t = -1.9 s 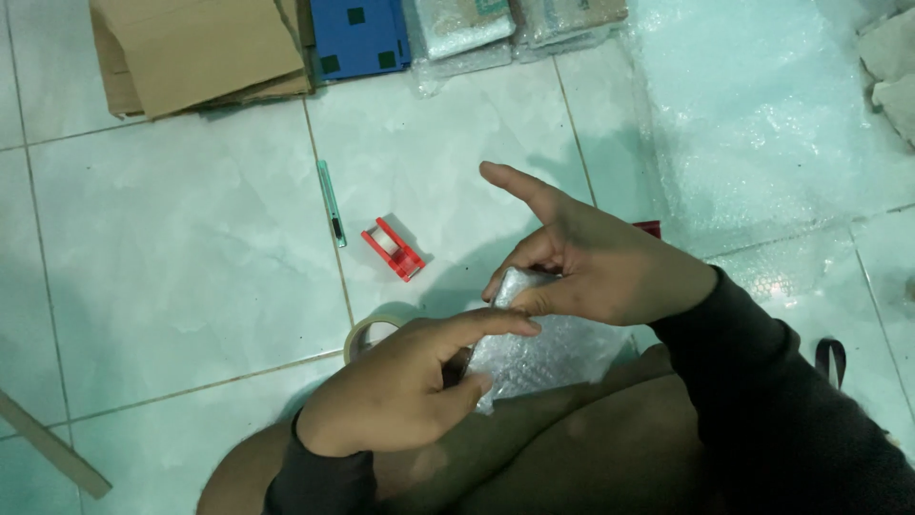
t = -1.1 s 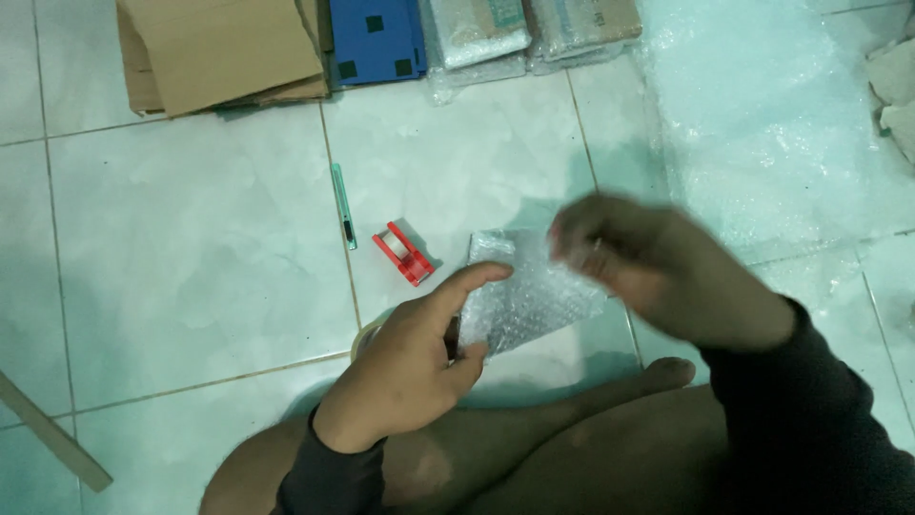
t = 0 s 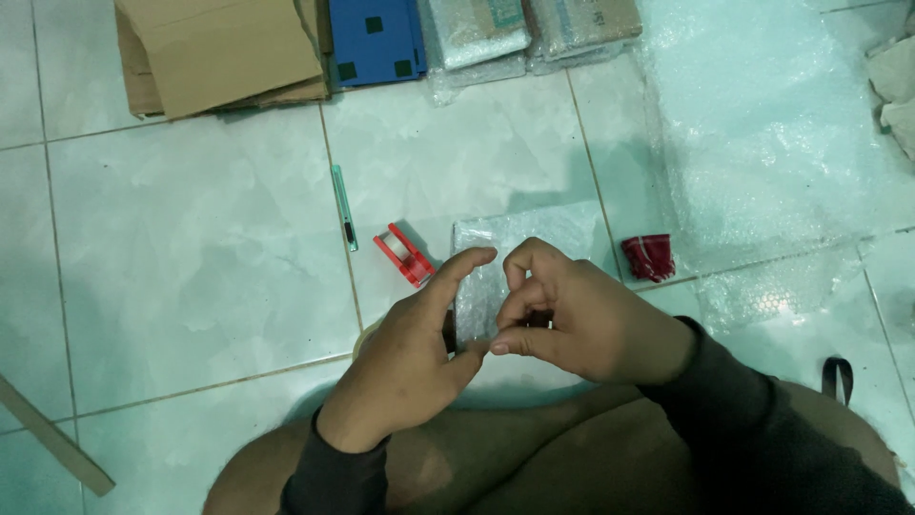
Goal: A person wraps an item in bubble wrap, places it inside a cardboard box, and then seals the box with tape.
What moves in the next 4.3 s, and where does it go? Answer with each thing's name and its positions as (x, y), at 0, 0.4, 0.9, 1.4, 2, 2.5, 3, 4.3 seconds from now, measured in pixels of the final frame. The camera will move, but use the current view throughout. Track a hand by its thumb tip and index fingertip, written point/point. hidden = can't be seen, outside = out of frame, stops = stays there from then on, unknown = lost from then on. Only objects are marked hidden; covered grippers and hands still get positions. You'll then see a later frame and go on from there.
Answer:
bubble-wrapped flat blue item: (526, 265) (536, 267) (535, 267) (538, 270) (518, 282) (534, 289) (529, 274) (533, 261)
red tape dispenser: (405, 255) (405, 255) (405, 255) (405, 255) (405, 255) (405, 255) (408, 257) (441, 234)
left hand: (484, 349)/(491, 253) (484, 348)/(494, 258) (487, 342)/(499, 259) (478, 349)/(503, 267) (465, 338)/(480, 254) (473, 301)/(461, 224) (438, 297)/(369, 229) (470, 274)/(408, 200)
right hand: (495, 348)/(516, 300) (488, 340)/(514, 300) (487, 333)/(501, 288) (495, 331)/(510, 289) (496, 308)/(527, 237) (534, 243)/(525, 238) (552, 237)/(559, 218) (472, 273)/(471, 290)

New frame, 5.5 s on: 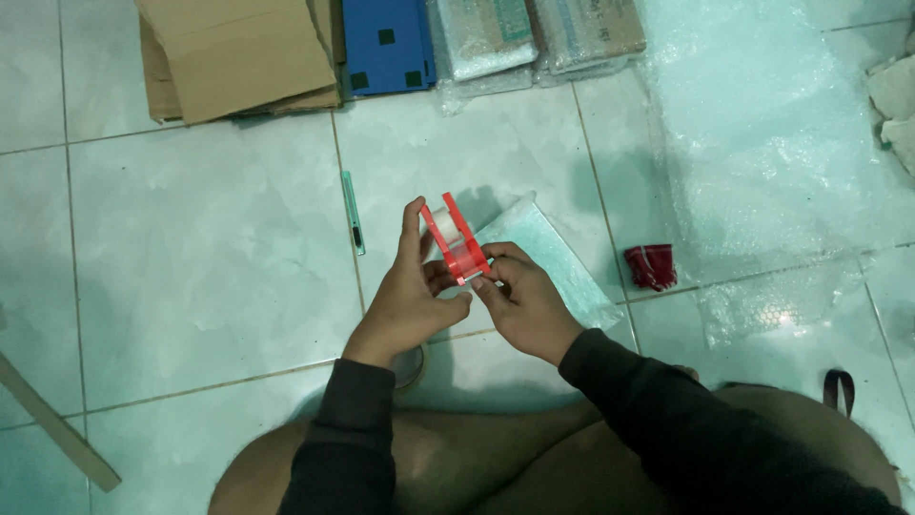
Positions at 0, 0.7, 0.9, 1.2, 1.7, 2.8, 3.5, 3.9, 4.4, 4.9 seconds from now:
bubble-wrapped flat blue item: (546, 262) (546, 262) (538, 278) (545, 275) (506, 304) (500, 316) stops
red tape dispenser: (456, 240) (414, 232) (403, 257) (403, 268) (394, 274) stops
left hand: (468, 304)/(417, 206) (457, 255)/(384, 206) (448, 286)/(383, 236) (437, 301)/(369, 252) (454, 269)/(467, 245) (464, 263)/(461, 261) (471, 261)/(467, 264) (466, 257)/(462, 266) (471, 258)/(466, 267) (472, 259)/(470, 266)
right hand: (475, 280)/(483, 295) (504, 256)/(515, 246) (541, 266)/(577, 220) (555, 246)/(578, 201) (534, 267)/(528, 185) (491, 293)/(489, 294) (489, 297)/(485, 295) (503, 295)/(494, 286) (492, 289)/(487, 294) (493, 300)/(487, 260)

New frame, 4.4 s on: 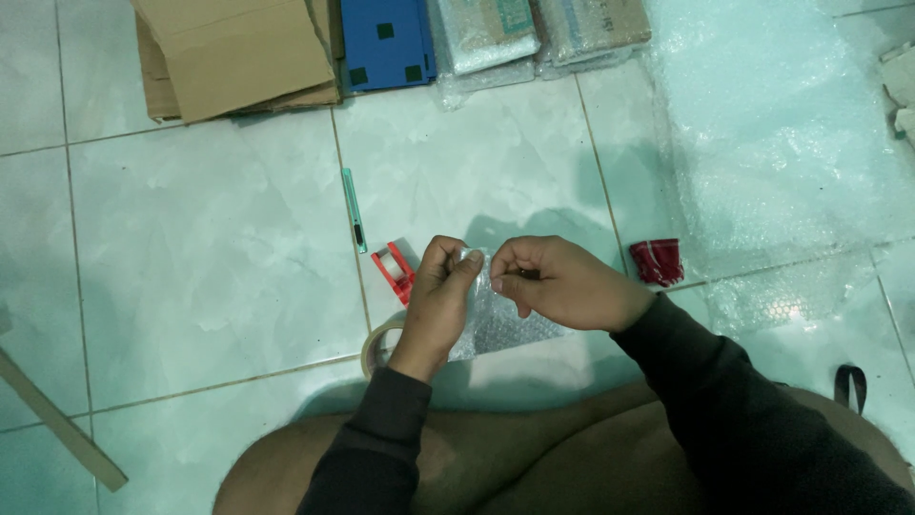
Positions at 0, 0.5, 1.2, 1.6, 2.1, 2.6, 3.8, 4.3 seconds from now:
bubble-wrapped flat blue item: (508, 315) (507, 317) (508, 318) (509, 318) (510, 318) (529, 315) (540, 311) (488, 208)
left hand: (475, 253)/(470, 262) (476, 254)/(474, 261) (484, 259)/(482, 262) (487, 260)/(485, 263) (487, 262)/(489, 266) (499, 272)/(494, 266) (493, 275)/(477, 260) (377, 222)/(401, 217)
right hand: (496, 284)/(492, 290) (498, 295)/(491, 254) (490, 292)/(492, 251) (490, 287)/(499, 243) (483, 291)/(499, 243) (512, 303)/(517, 254) (525, 274)/(547, 222) (576, 166)/(590, 179)

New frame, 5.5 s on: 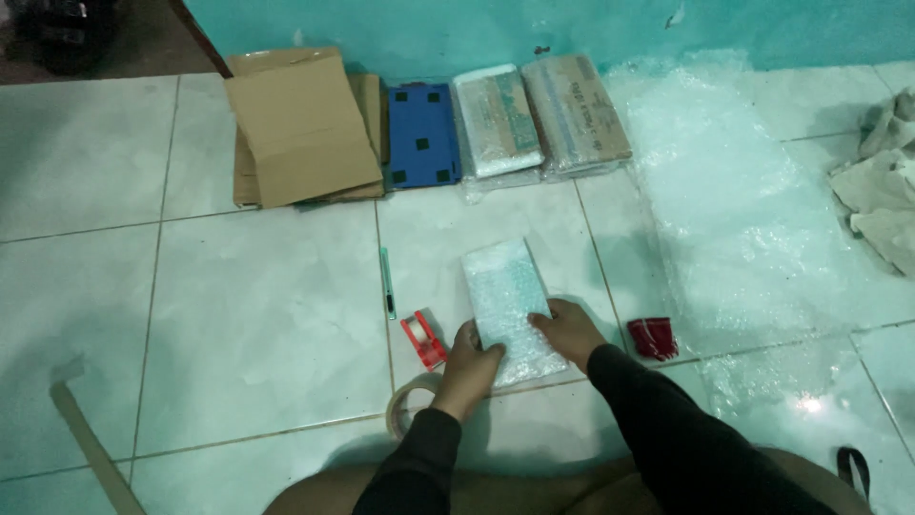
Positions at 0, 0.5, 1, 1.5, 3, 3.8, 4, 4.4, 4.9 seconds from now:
creased brown cardboard sheet: (303, 129) (303, 129) (303, 129) (303, 129) (303, 129) (303, 129) (302, 121) (301, 124) (335, 117)
left hand: (512, 344)/(479, 319) (505, 372)/(492, 338) (498, 484)/(508, 461) outside (481, 439)/(439, 356) (320, 242)/(298, 237) (275, 201)/(265, 200) (266, 196)/(266, 196) (302, 202)/(298, 202)
right hand: (525, 316)/(532, 312) (536, 336)/(543, 293) (658, 451)/(661, 403) outside (477, 344)/(482, 332) (394, 257)/(411, 239) (382, 182)/(405, 172) (384, 162)/(379, 166) (432, 178)/(435, 171)

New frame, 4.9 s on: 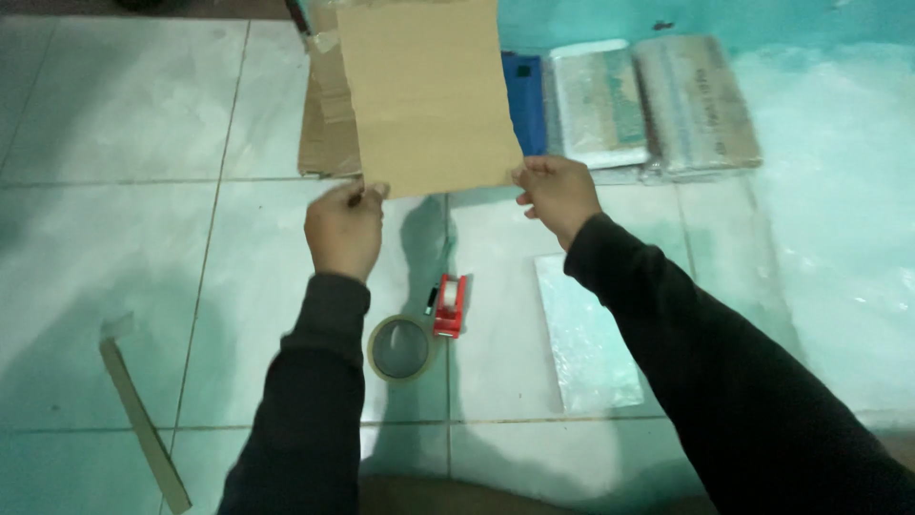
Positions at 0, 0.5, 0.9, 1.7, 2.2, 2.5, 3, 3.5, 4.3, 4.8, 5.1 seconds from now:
bubble-wrapped flat blue item: (583, 340) (583, 340) (580, 328) (574, 303) (609, 312) (681, 320) (564, 299) (584, 306) (596, 310) (569, 309) (580, 334)
creased brown cardboard sheet: (429, 94) (584, 240) (582, 355) (458, 289) (500, 312) (528, 327) (519, 324) (538, 317) (536, 322) (554, 321) (566, 326)
left hand: (372, 188)/(366, 186) (483, 325)/(495, 344) (508, 391)/(503, 377) (408, 335)/(407, 323) (516, 376)/(491, 350) (548, 398)/(544, 380) (544, 393)/(507, 344) (526, 389)/(505, 342) (526, 393)/(508, 344) (572, 405)/(557, 346) (562, 410)/(560, 365)
right hand: (521, 175)/(522, 166) (665, 352)/(663, 336) (667, 445)/(662, 445) (546, 372)/(618, 325) (582, 377)/(665, 329) (656, 356)/(745, 344) (537, 357)/(618, 319) (592, 354)/(607, 337) (644, 338)/(639, 330) (578, 347)/(601, 318) (590, 342)/(619, 317)

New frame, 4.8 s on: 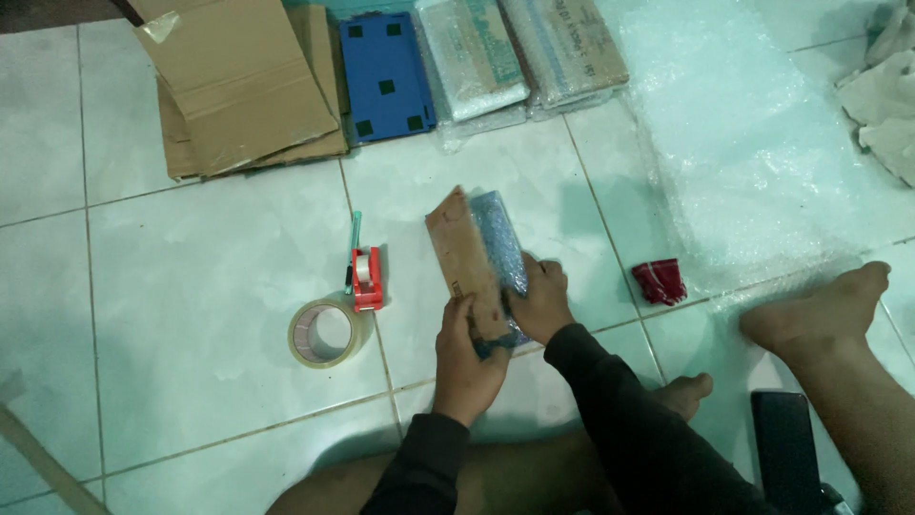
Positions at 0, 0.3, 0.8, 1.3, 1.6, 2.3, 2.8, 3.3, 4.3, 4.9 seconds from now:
bubble-wrapped flat blue item: (500, 257) (512, 278) (520, 324) (473, 306) (469, 303) (473, 300) (470, 301) (481, 304) (501, 304) (506, 305)
creased brown cardboard sheet: (467, 266) (486, 270) (511, 327) (461, 304) (456, 304) (462, 302) (462, 307) (473, 311) (503, 315) (513, 314)
left hand: (500, 341)/(479, 290) (499, 349)/(491, 309) (491, 311)/(491, 297) (453, 293)/(453, 276) (452, 295)/(448, 278) (465, 301)/(457, 278) (470, 309)/(458, 282) (475, 306)/(474, 288) (445, 332)/(439, 347) (283, 326)/(271, 322)
right hand: (507, 289)/(524, 257) (510, 279)/(536, 251) (544, 323)/(519, 316) (572, 327)/(562, 307) (552, 354)/(549, 342) (562, 350)/(559, 334) (556, 356)/(567, 338) (531, 359)/(536, 320) (557, 281)/(576, 261) (351, 326)/(371, 310)

